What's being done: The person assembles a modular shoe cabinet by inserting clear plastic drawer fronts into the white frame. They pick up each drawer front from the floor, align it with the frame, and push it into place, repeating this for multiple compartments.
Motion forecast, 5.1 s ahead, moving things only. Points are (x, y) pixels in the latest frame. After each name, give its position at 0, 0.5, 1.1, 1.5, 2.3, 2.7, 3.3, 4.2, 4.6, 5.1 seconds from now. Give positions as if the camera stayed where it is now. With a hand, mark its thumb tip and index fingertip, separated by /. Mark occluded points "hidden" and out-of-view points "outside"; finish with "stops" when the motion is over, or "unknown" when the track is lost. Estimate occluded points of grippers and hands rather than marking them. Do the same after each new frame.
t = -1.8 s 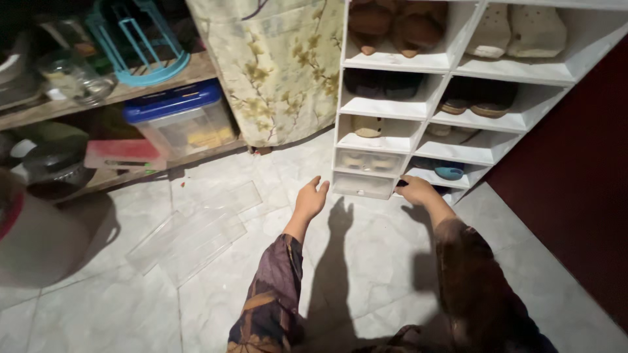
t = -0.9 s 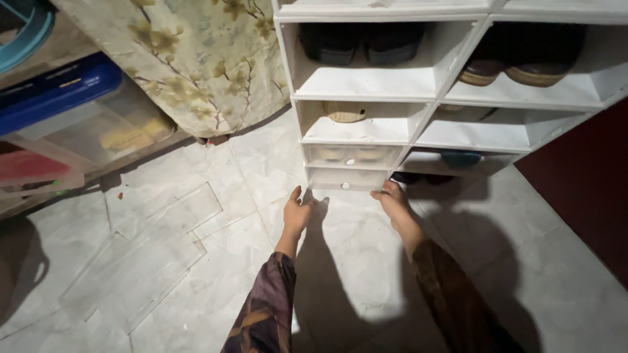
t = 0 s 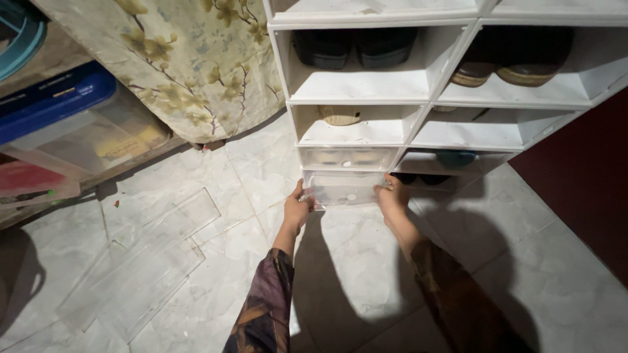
clear plastic drawer front: (344, 190) (345, 191) (343, 198) (351, 197) (293, 189) (173, 216) (120, 265) (135, 272) stops
left hand: (311, 199)/(301, 180) (310, 201)/(301, 178) (306, 198)/(302, 178) (309, 204)/(306, 184) (230, 236)/(221, 194) (93, 290)/(80, 252) (32, 326)/(36, 314) (83, 311)/(60, 295) (7, 288)/(27, 269) (48, 239)/(93, 207)
right hand: (375, 187)/(383, 174) (374, 189)/(379, 175) (369, 208)/(378, 197) (387, 219)/(395, 194) (354, 205)/(349, 184) (228, 231)/(225, 210) (163, 261)/(161, 256) (170, 260)/(173, 242) (183, 232)/(190, 210) (287, 163)/(293, 151)

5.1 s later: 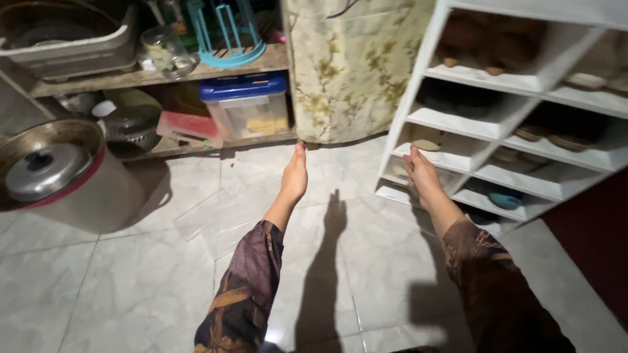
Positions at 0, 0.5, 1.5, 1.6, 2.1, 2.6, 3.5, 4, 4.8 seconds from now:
clear plastic drawer front: (402, 173) (402, 173) (402, 173) (402, 173) (428, 179) (428, 183) stops
left hand: (298, 148)/(302, 144) (375, 152)/(378, 151) (400, 185)/(389, 173) (399, 188)/(388, 175) (398, 189)/(387, 178) (399, 190)/(386, 178) (400, 188)/(394, 170) (402, 184)/(398, 164) (400, 186)/(401, 162)
right hand: (414, 149)/(411, 148) (486, 165)/(476, 163) (420, 200)/(427, 180) (421, 201)/(427, 182) (421, 197)/(428, 183) (417, 194)/(420, 192) (456, 188)/(467, 185) (453, 188)/(473, 185) (452, 187)/(472, 185)

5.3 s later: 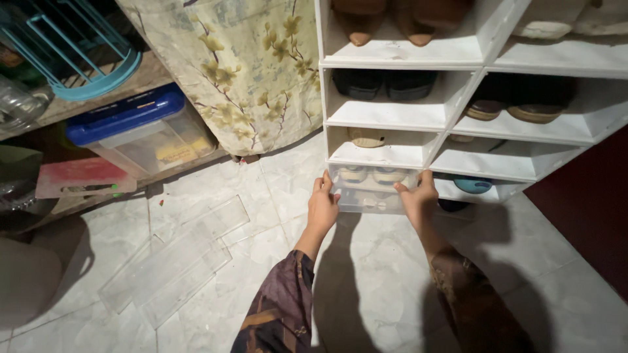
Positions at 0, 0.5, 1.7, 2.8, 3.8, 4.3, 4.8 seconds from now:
clear plastic drawer front: (372, 189) (370, 192) (320, 190) (151, 248) (179, 267) (178, 267) (214, 234)
left hand: (336, 196)/(327, 171) (330, 200)/(323, 174) (274, 213)/(252, 176) (79, 305)/(55, 267) (157, 302)/(148, 292) (152, 309)/(130, 303) (155, 317)/(132, 305)
right hand: (395, 184)/(417, 178) (403, 184)/(415, 179) (378, 204)/(381, 163) (221, 233)/(216, 211) (216, 258)/(217, 248) (212, 253)/(222, 241) (249, 230)/(252, 228)

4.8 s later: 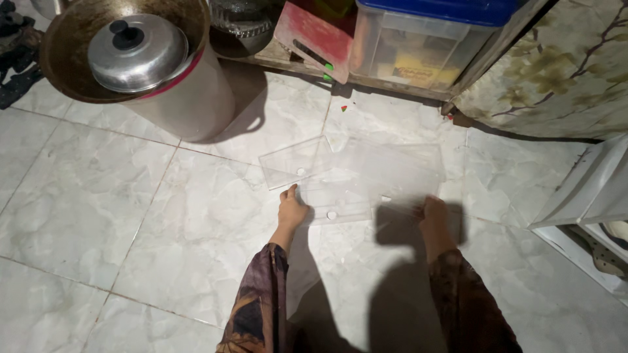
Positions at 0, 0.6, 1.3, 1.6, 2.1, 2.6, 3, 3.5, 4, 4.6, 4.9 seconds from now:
clear plastic drawer front: (390, 175) (397, 169) (403, 170) (403, 170) (403, 170) (403, 170) hidden hidden hidden hidden hidden
clear plastic drawer front: (335, 199) (330, 201) (297, 196) (289, 187) (287, 181) (276, 189) (276, 189) hidden hidden hidden hidden
clear plastic drawer front: hidden hidden (341, 190) (341, 191) (346, 216) (369, 192) (440, 188) outside outside outside outside
left hand: (307, 208)/(294, 184) (291, 206)/(287, 183) (259, 207)/(253, 190) (259, 206)/(249, 194) (266, 199)/(246, 196) (301, 173)/(310, 173) (369, 175)/(368, 158) (595, 227)/(578, 186) outside outside outside
right hand: (429, 196)/(428, 195) (379, 210)/(385, 201) (372, 196)/(391, 195) (372, 203)/(380, 202) (380, 226)/(381, 228) (421, 209)/(421, 203) (510, 220)/(510, 213) outside outside unknown

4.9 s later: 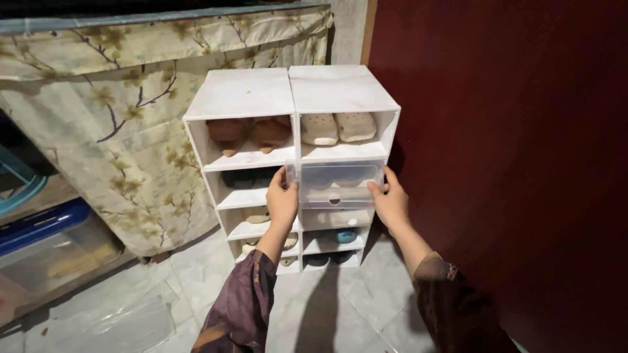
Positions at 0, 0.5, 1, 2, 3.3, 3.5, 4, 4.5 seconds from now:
clear plastic drawer front: (336, 183) (352, 161) (349, 145) (350, 143) (350, 140) (351, 139) (351, 142) (353, 144)
left hand: (296, 181)/(287, 166) (310, 161)/(302, 147) (307, 147)/(298, 137) (306, 143)/(302, 138) (297, 133)/(296, 113) (299, 128)/(304, 109) (299, 125)/(302, 113) (301, 128)/(303, 115)
right hand: (369, 184)/(381, 165) (395, 147)/(400, 139) (391, 129)/(403, 118) (391, 128)/(398, 121) (309, 146)/(308, 124) (306, 147)/(308, 123) (306, 145)/(309, 124) (309, 142)/(311, 126)

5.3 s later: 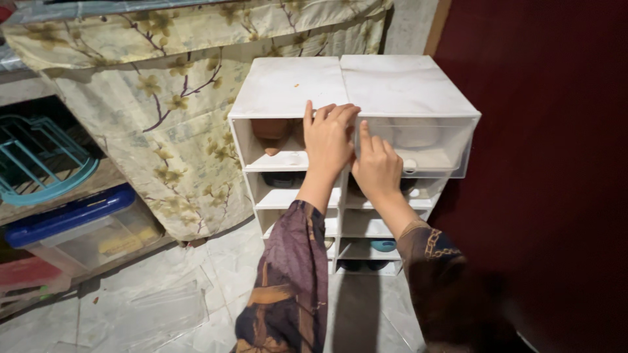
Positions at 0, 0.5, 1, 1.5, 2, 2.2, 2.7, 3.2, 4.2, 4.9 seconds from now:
clear plastic drawer front: (412, 148) (408, 140) (403, 137) (406, 138) (408, 141) (409, 141) (410, 141) stops
left hand: (349, 128)/(358, 109) (353, 167)/(332, 138) (350, 167)/(339, 145) (351, 169)/(342, 149) (346, 167)/(343, 154) (345, 166)/(343, 155) (345, 165)/(343, 156) (347, 161)/(341, 157) (399, 166)/(394, 167) (402, 165)/(395, 169)
right hand: (356, 148)/(363, 121) (458, 165)/(467, 152) (448, 165)/(450, 158) (414, 176)/(418, 173) (353, 168)/(356, 166) (354, 166)/(356, 164) (355, 167)/(356, 163) (355, 166)/(357, 161) (406, 167)/(407, 163) (408, 167)/(409, 162)

